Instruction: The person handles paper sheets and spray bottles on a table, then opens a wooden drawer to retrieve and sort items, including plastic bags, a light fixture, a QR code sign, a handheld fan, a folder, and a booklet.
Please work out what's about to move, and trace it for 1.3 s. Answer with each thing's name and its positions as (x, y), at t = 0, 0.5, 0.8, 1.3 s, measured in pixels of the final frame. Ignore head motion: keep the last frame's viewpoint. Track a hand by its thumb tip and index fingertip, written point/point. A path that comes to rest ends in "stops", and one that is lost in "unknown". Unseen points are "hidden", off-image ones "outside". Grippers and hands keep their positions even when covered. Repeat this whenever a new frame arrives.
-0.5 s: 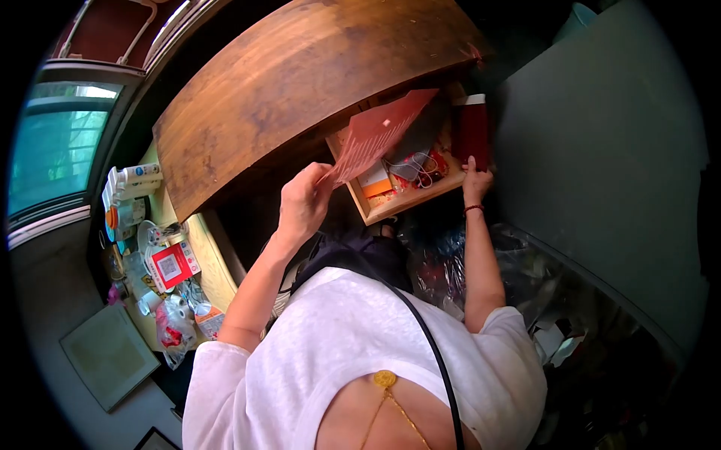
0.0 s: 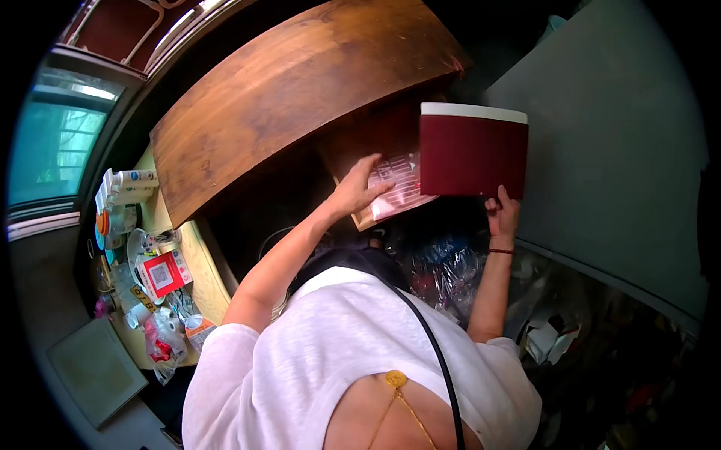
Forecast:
dark red booklet: (473, 152) (346, 135) (311, 124) (290, 135)
pink translucent plastic bag with printed text: (398, 180) (380, 187) stops
left hand: (390, 185)/(378, 155) (321, 161)/(329, 165) (293, 182)/(298, 171) (313, 181)/(287, 150)
right hand: (504, 185)/(503, 203) (368, 157)/(380, 143) (310, 166)/(317, 147) (338, 139)/(309, 140)

